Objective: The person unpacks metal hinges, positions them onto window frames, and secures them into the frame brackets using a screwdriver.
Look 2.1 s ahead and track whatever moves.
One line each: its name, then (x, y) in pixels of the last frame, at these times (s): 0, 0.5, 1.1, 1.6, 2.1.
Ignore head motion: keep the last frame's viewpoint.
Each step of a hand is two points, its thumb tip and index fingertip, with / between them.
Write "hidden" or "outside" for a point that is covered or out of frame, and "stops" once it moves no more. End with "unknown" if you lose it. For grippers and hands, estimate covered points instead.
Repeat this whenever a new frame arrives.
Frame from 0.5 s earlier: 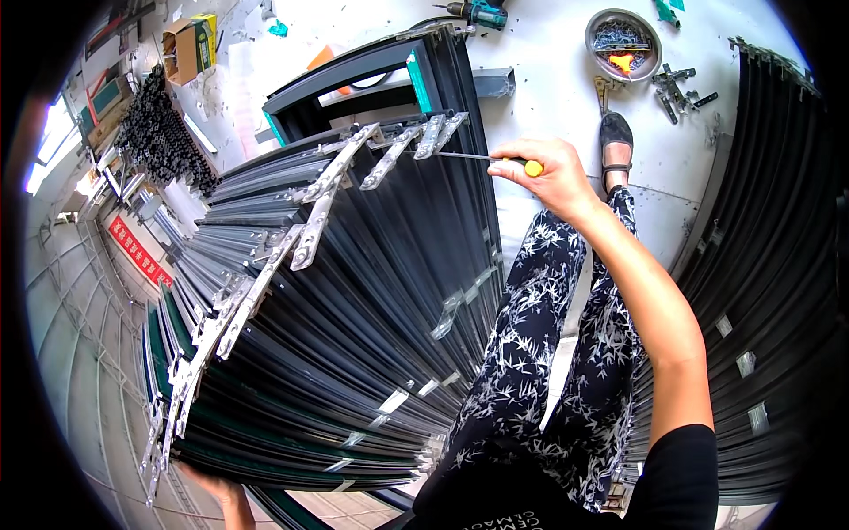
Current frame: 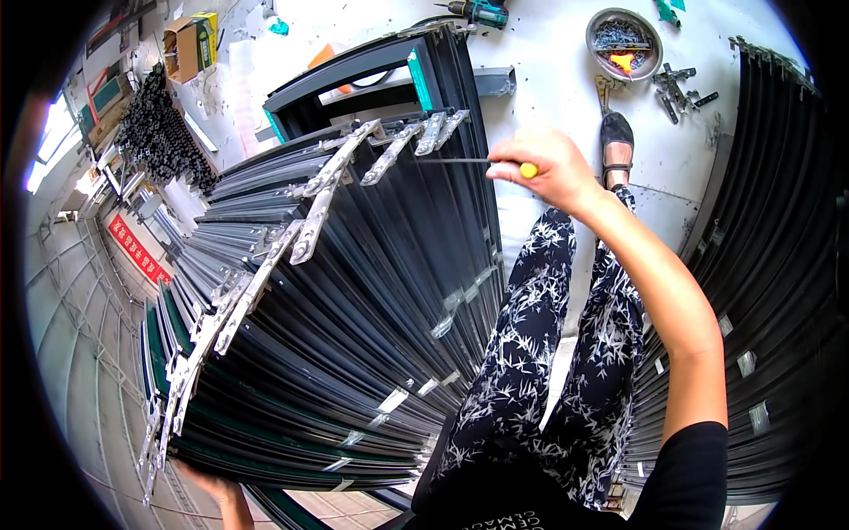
yellow-handled screwdriver: (504, 163) (513, 161) (510, 154) (490, 153) (507, 156)
right hand: (490, 175)/(500, 159) (497, 174)/(505, 156) (495, 166)/(504, 150) (506, 164)/(497, 148) (486, 152)/(515, 158)

